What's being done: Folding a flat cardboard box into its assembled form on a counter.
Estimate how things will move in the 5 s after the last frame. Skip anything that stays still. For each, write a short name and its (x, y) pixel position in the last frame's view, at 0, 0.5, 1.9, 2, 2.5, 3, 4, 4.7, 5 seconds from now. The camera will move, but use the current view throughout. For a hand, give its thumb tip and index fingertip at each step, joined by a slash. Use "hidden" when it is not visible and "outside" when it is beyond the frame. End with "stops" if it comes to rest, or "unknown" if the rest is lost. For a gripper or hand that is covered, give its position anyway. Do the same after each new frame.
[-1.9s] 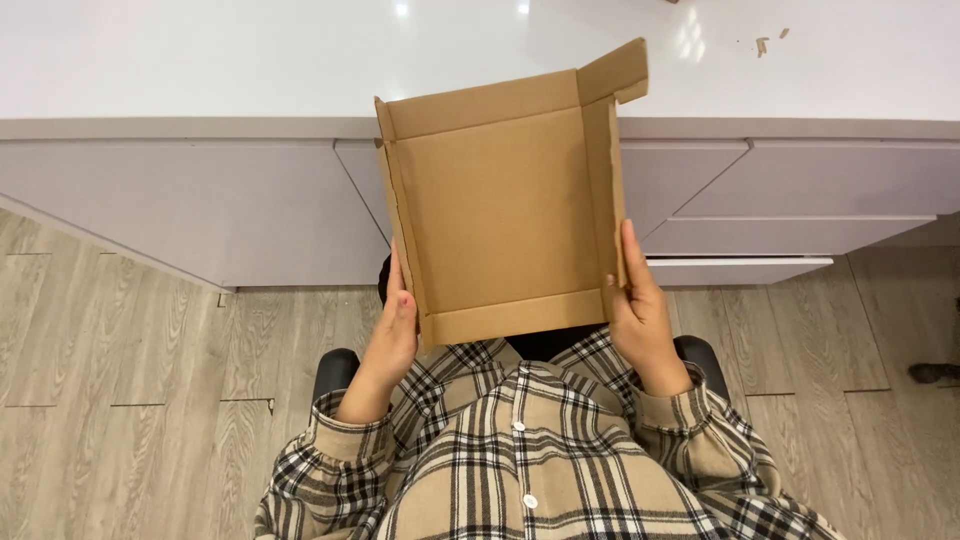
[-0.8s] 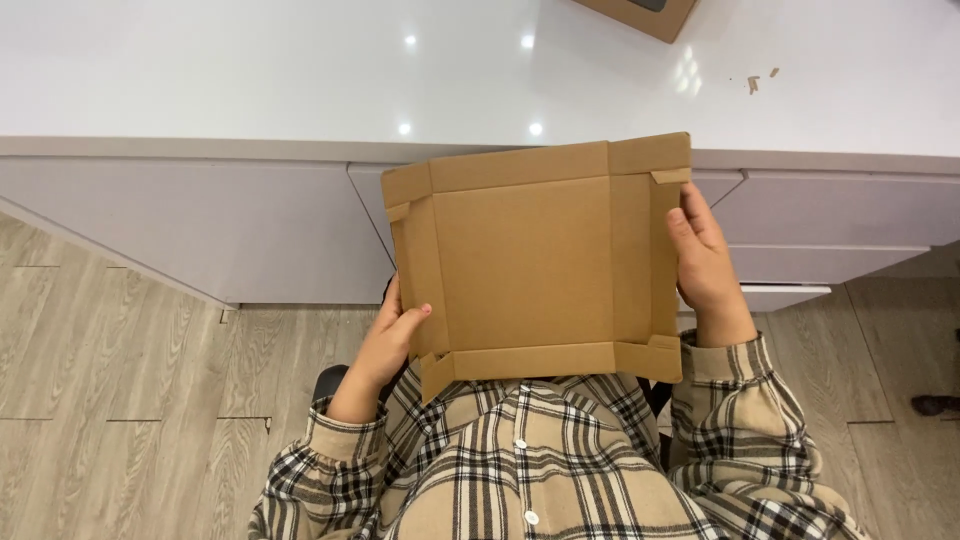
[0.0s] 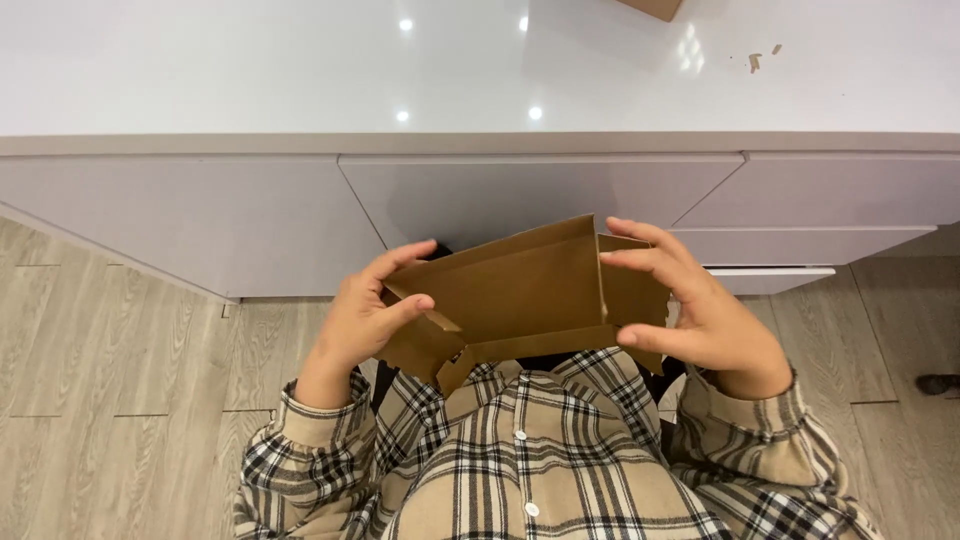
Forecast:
brown cardboard box blank: (518, 293) (525, 304) (451, 174) (448, 171) (458, 141) (451, 130) (445, 54) (448, 35) (440, 29)
left hand: (436, 303)/(429, 241) (480, 314)/(448, 282) (358, 256)/(340, 220) (330, 286)/(325, 228) (428, 264)/(407, 250) (434, 272)/(404, 237) (400, 117)/(397, 104) (415, 116)/(410, 113) (416, 129)/(413, 121)
right hand: (611, 340)/(601, 262) (597, 268)/(605, 240) (581, 287)/(613, 212) (569, 284)/(596, 220) (585, 209)/(600, 177) (556, 200)/(568, 138) (558, 82)/(548, 62) (528, 93)/(522, 96) (525, 86)/(517, 78)

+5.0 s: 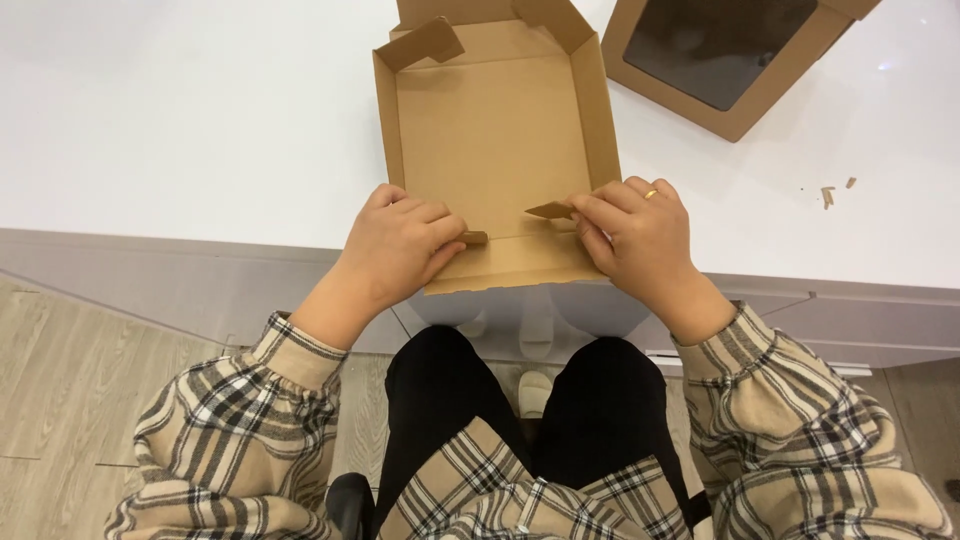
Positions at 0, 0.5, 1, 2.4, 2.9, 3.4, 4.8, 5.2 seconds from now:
brown cardboard box blank: (492, 147) (482, 154) (487, 148) (581, 279) (583, 283) (554, 302) (501, 306) (512, 301)
left hand: (456, 243)/(453, 234) (461, 231)/(447, 233) (453, 226)/(450, 221) (539, 379)/(543, 372) (541, 384)/(541, 381) (474, 390)/(483, 384) (573, 424)/(559, 404) (566, 405)/(561, 401)
right hand: (580, 212)/(572, 203) (561, 216)/(557, 218) (557, 215)/(549, 213) (556, 387)/(553, 379) (572, 385)/(556, 390) (568, 415)/(560, 414) (598, 413)/(580, 412) (587, 403)/(574, 394)

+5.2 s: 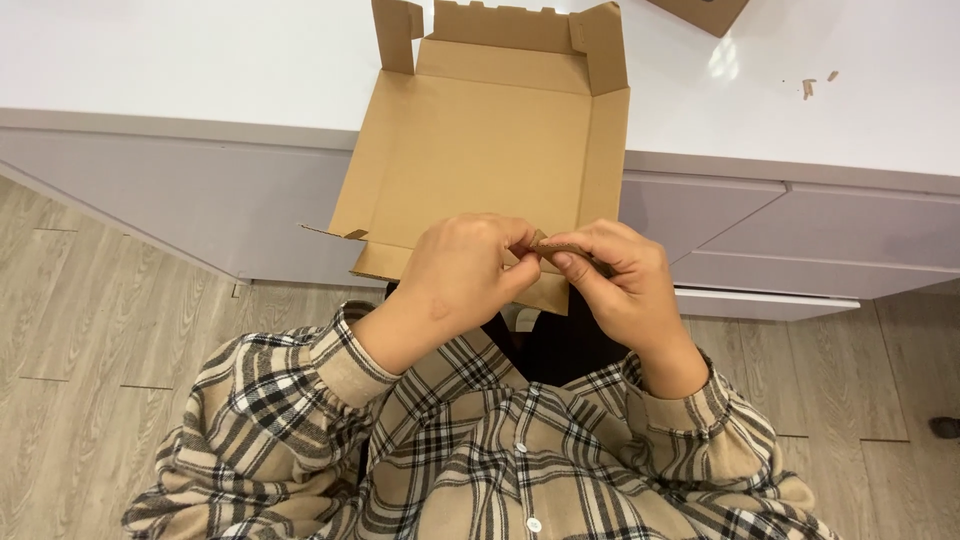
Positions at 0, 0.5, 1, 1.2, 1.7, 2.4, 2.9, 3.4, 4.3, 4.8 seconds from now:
brown cardboard box blank: (487, 158) (492, 148) (508, 97) (520, 46) (512, 34) (488, 118) stops
small cardboard scrap: hidden hidden hidden (692, 117) (761, 95) stops
small cardboard scrap: hidden hidden hidden hidden hidden hidden hidden (485, 198) (484, 186) (510, 191)
left hand: (537, 257)/(533, 258) (536, 253)/(522, 255) (521, 194)/(511, 194) (681, 136)/(675, 124) (731, 98)/(737, 102) (388, 209)/(382, 194) (445, 226)/(460, 214) (458, 232)/(475, 210) (448, 222)/(465, 199) (444, 219)/(459, 199)
right hand: (554, 249)/(542, 242) (545, 240)/(533, 228) (567, 161)/(559, 152) (549, 119)/(546, 110) (539, 112)/(535, 118) (631, 132)/(618, 121) (499, 218)/(489, 210) (496, 209)/(487, 211) (488, 213)/(488, 209) (520, 185)/(512, 190)

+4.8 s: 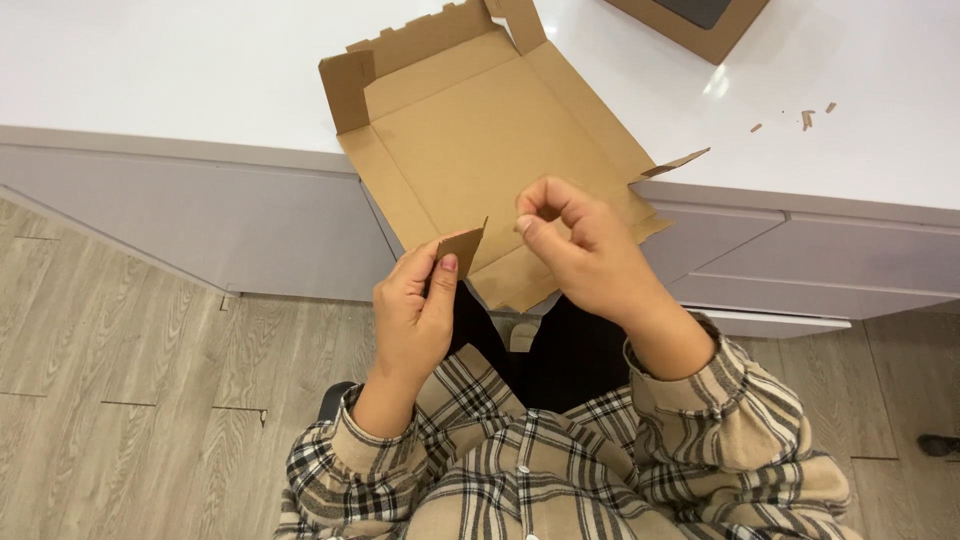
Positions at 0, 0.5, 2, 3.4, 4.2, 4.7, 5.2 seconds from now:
brown cardboard box blank: (487, 153) (473, 138) (482, 83) (512, 60) (513, 61) (514, 44) (515, 53)
left hand: (448, 256)/(464, 235) (396, 226)/(404, 203) (439, 156)/(444, 160) (444, 180)/(452, 102) (450, 174)/(429, 107) (444, 152)/(445, 127) (451, 151)/(456, 118)
right hand: (528, 223)/(519, 226) (795, 123)/(806, 124) (530, 144)/(532, 155) (531, 193)/(532, 160) (540, 191)/(533, 159) (539, 174)/(535, 132) (599, 156)/(580, 148)

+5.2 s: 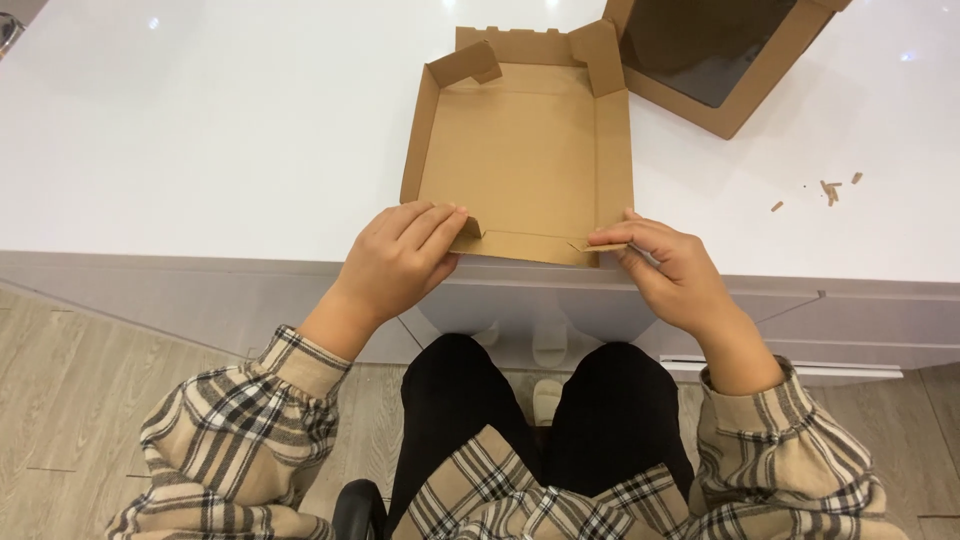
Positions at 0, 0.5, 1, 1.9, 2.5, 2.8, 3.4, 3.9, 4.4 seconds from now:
brown cardboard box blank: (518, 153) (521, 170) (519, 160) (510, 134) (497, 131) (489, 131) (477, 125) (474, 134) (579, 79)
left hand: (458, 246)/(461, 216) (455, 274)/(466, 238) (473, 263)/(472, 222) (483, 226)/(473, 206) (478, 204)/(462, 200) (484, 195)/(476, 196) (482, 195)/(469, 192) (472, 218)/(473, 203) (457, 258)/(448, 244)
right hand: (610, 250)/(590, 242) (556, 249)/(551, 245) (549, 244)/(543, 248) (637, 214)/(638, 197) (555, 213)/(581, 233) (565, 190)/(569, 161) (545, 204)/(547, 192) (547, 208)/(547, 199) (555, 234)/(549, 234)

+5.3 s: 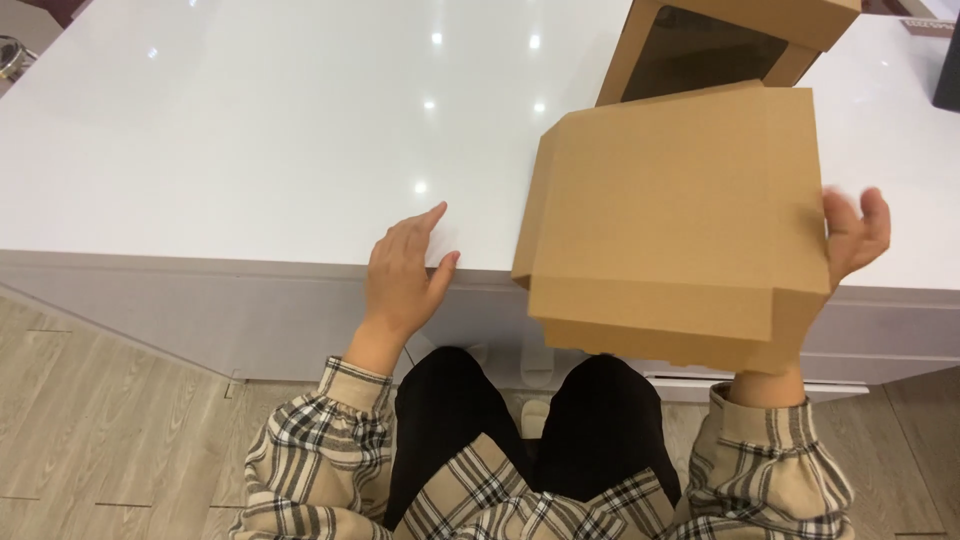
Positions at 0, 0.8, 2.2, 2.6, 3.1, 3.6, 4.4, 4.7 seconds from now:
brown cardboard box blank: (675, 213) (522, 194) (498, 192) (494, 188) (473, 180) (477, 173) (481, 146) (478, 221)
left hand: (453, 252)/(441, 210) (406, 290)/(401, 243) (464, 263)/(466, 262) (458, 261)/(461, 263) (493, 279)/(467, 246) (480, 282)/(462, 248) (483, 288)/(472, 271) (573, 390)/(601, 341)
right hand: (830, 205)/(833, 198) (608, 155)/(594, 154) (524, 305)/(530, 268) (521, 283)/(503, 267) (517, 266)/(506, 267) (508, 259)/(499, 255) (552, 316)/(598, 238) (575, 384)/(587, 300)

